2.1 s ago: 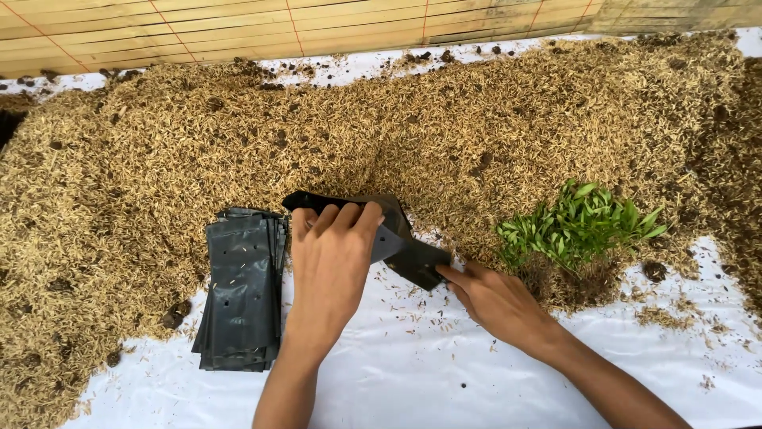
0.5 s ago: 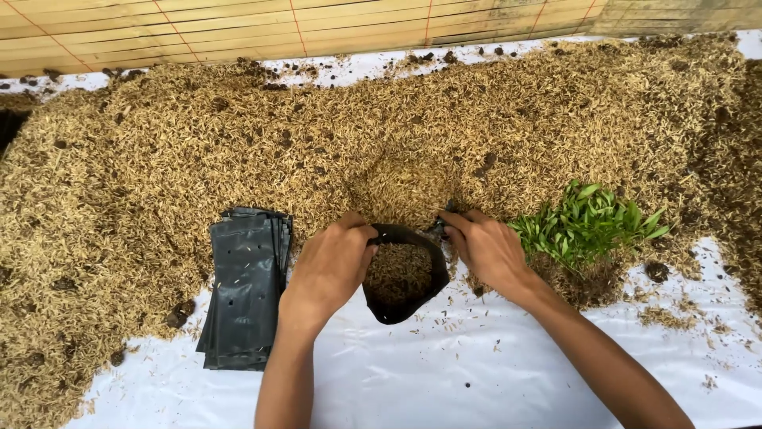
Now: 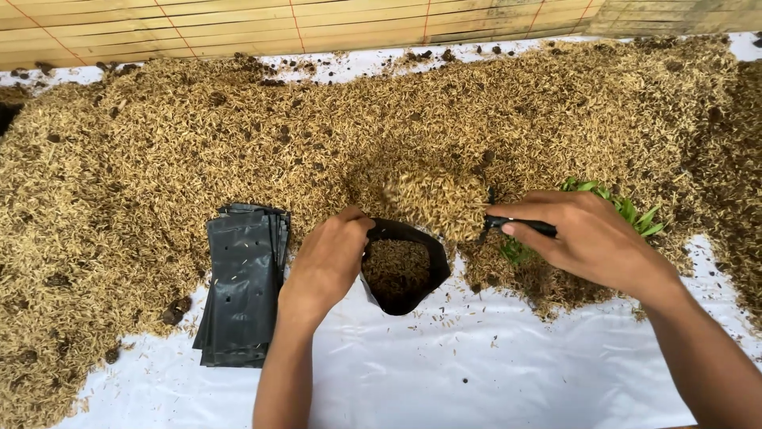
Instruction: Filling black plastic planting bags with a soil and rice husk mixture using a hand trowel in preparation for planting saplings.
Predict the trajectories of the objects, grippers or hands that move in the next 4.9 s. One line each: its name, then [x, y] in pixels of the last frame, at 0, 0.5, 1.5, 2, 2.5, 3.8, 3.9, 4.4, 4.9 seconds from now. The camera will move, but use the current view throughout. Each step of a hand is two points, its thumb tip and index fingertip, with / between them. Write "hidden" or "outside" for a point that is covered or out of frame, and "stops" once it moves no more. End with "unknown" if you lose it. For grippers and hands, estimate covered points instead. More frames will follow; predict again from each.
dark hand trowel: [483, 218] [468, 250] [432, 223] [417, 246] [413, 239] [415, 239] [432, 224] [447, 213] [446, 221]
left hand: [344, 246]/[370, 230] [356, 245]/[371, 233] [360, 251]/[379, 217] [341, 252]/[374, 217] [353, 247]/[381, 225] [378, 218]/[393, 203] [379, 219]/[392, 204] [380, 220]/[397, 210] [379, 269]/[380, 229]
right hand: [504, 232]/[486, 211] [489, 254]/[468, 241] [425, 240]/[419, 213] [406, 244]/[404, 238] [411, 243]/[409, 236] [409, 243]/[406, 236] [427, 230]/[427, 219] [440, 219]/[441, 216] [444, 232]/[445, 230]

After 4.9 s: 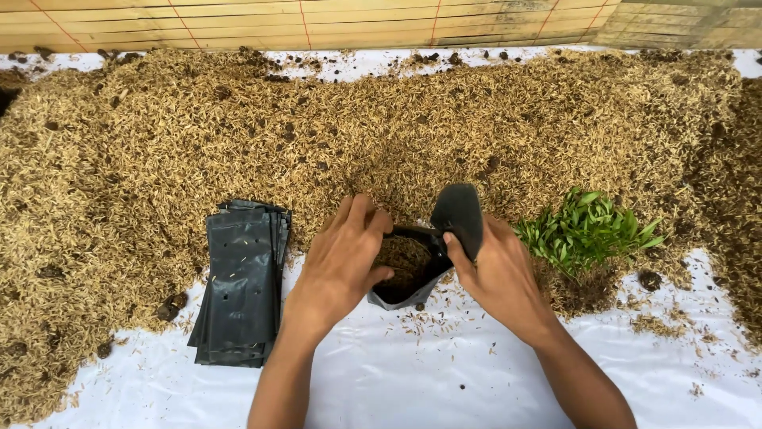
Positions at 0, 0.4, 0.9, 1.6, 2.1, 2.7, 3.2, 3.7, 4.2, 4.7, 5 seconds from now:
dark hand trowel: [452, 226] [476, 242] [483, 263] [437, 274] [424, 273] [416, 262] [413, 260] [412, 246] [417, 244] [419, 268] [432, 254]
left hand: [383, 272]/[385, 232] [395, 341]/[387, 334] [380, 329]/[387, 321] [380, 285]/[374, 269] [353, 248]/[359, 245] [353, 253]/[362, 254] [358, 251]/[367, 245] [351, 241]/[355, 235] [373, 240]/[379, 224] [367, 235]/[369, 228] [364, 236]/[367, 226]
right hand: [450, 238]/[451, 235] [447, 270]/[454, 233] [430, 285]/[474, 243] [445, 288]/[441, 264] [437, 287]/[432, 280] [431, 273]/[423, 267] [425, 269]/[420, 264] [419, 255]/[413, 245] [427, 254]/[426, 249] [426, 278]/[418, 268] [440, 267]/[430, 254]

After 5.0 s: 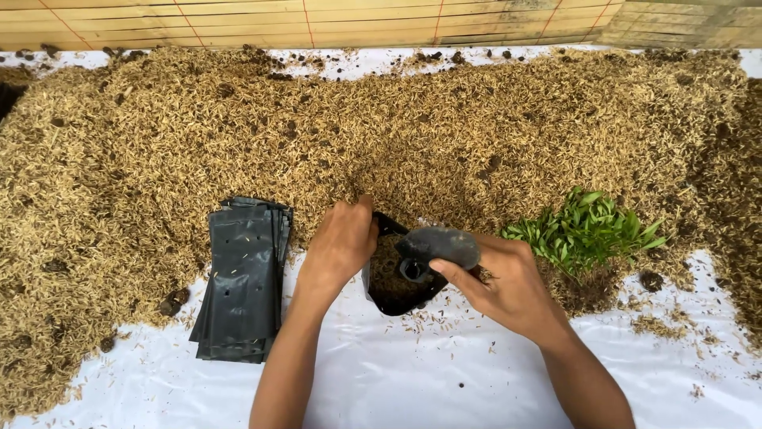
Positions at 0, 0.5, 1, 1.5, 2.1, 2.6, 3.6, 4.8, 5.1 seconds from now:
open black plastic planting bag: [402, 266] [402, 264] [402, 265] [402, 265] [398, 261] [400, 263] [422, 260] [380, 255] [379, 256]
dark hand trowel: [431, 250] [429, 249] [413, 255] [436, 239] [401, 270] [437, 254] [515, 241] [475, 276] [482, 315]
left hand: [365, 233]/[368, 223] [366, 232]/[368, 221] [365, 234]/[368, 222] [368, 229]/[369, 226] [370, 229]/[366, 223] [367, 230]/[368, 224] [438, 295]/[413, 273] [381, 255]/[368, 257] [390, 267]/[383, 261]
right hand: [439, 263]/[429, 251] [436, 260]/[431, 251] [420, 264]/[416, 256] [448, 253]/[445, 247] [413, 279]/[402, 266] [450, 270]/[436, 256] [506, 254]/[530, 196] [498, 298]/[475, 275] [488, 335]/[476, 309]

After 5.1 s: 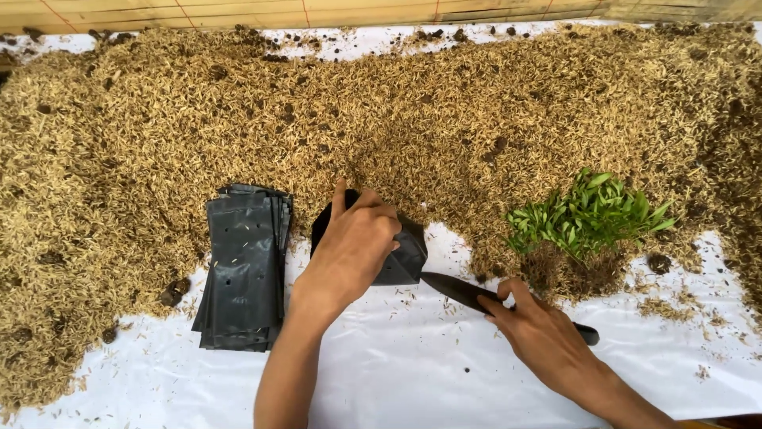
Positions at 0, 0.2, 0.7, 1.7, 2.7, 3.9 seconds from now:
open black plastic planting bag: [383, 244] [390, 247] stops
dark hand trowel: [488, 302] [484, 258] [498, 257] [448, 207] [444, 216] [427, 189]
left hand: [395, 255]/[388, 249] [398, 263]/[393, 252] [388, 220]/[387, 209] [363, 216]/[362, 218] [353, 202]/[360, 209] [363, 210]/[373, 203]
right hand: [495, 322]/[482, 296] [494, 272]/[476, 251] [531, 300]/[504, 274] [469, 219]/[456, 206] [496, 232]/[459, 208] [445, 212]/[436, 191]

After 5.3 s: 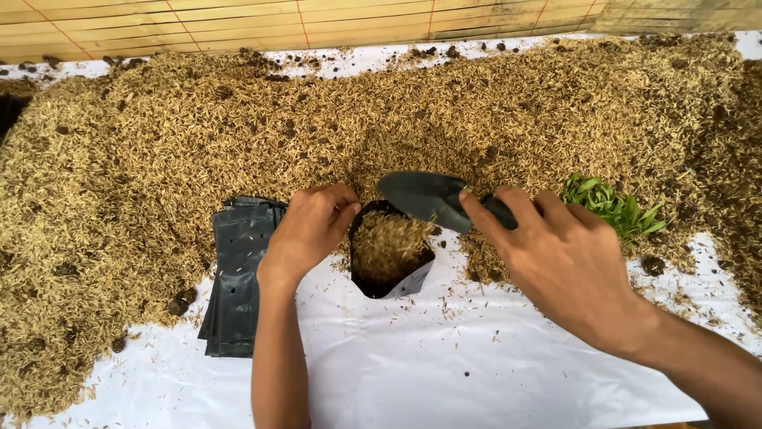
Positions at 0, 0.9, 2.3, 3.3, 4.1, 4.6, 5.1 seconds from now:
dark hand trowel: [448, 201] [431, 159] [417, 189] [424, 177] [431, 191] [410, 207] [420, 222]
left hand: [355, 209]/[359, 206] [355, 220]/[362, 212] [370, 206]/[374, 203] [378, 197]/[380, 191] [376, 202]/[379, 197] [360, 213]/[366, 207] [358, 226]/[364, 217]
right hand: [514, 220]/[470, 192] [412, 194]/[406, 193] [413, 189]/[409, 187] [419, 183]/[425, 195] [430, 198]/[432, 207] [405, 207]/[399, 206] [412, 231]/[406, 221]

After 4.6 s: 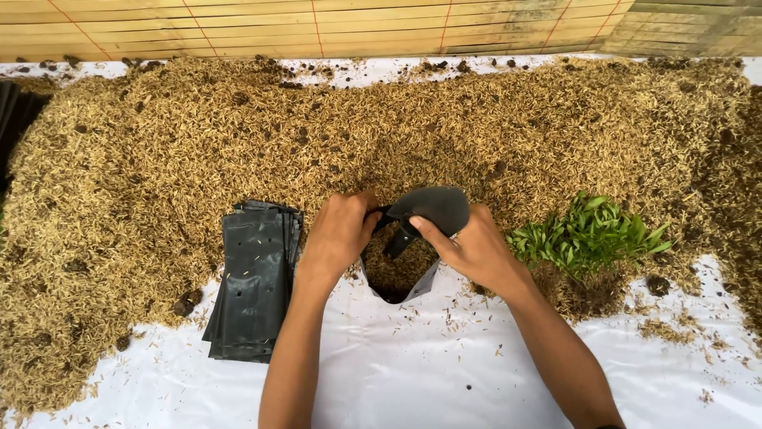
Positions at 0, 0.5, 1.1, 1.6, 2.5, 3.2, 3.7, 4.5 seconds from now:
dark hand trowel: [420, 217] [430, 233] [424, 242] [437, 226] [411, 229] [427, 206] [419, 237] [437, 216]
left hand: [368, 221]/[374, 215] [366, 234]/[372, 225] [372, 223]/[382, 217] [370, 220]/[380, 215] [369, 216]/[379, 211] [380, 212]/[382, 208] stops
right hand: [415, 217]/[409, 216] [422, 241]/[415, 231] [418, 248]/[410, 240] [429, 226]/[425, 218] [403, 227]/[396, 218] [424, 207]/[417, 201] [412, 244]/[403, 233] [435, 217]/[430, 211]

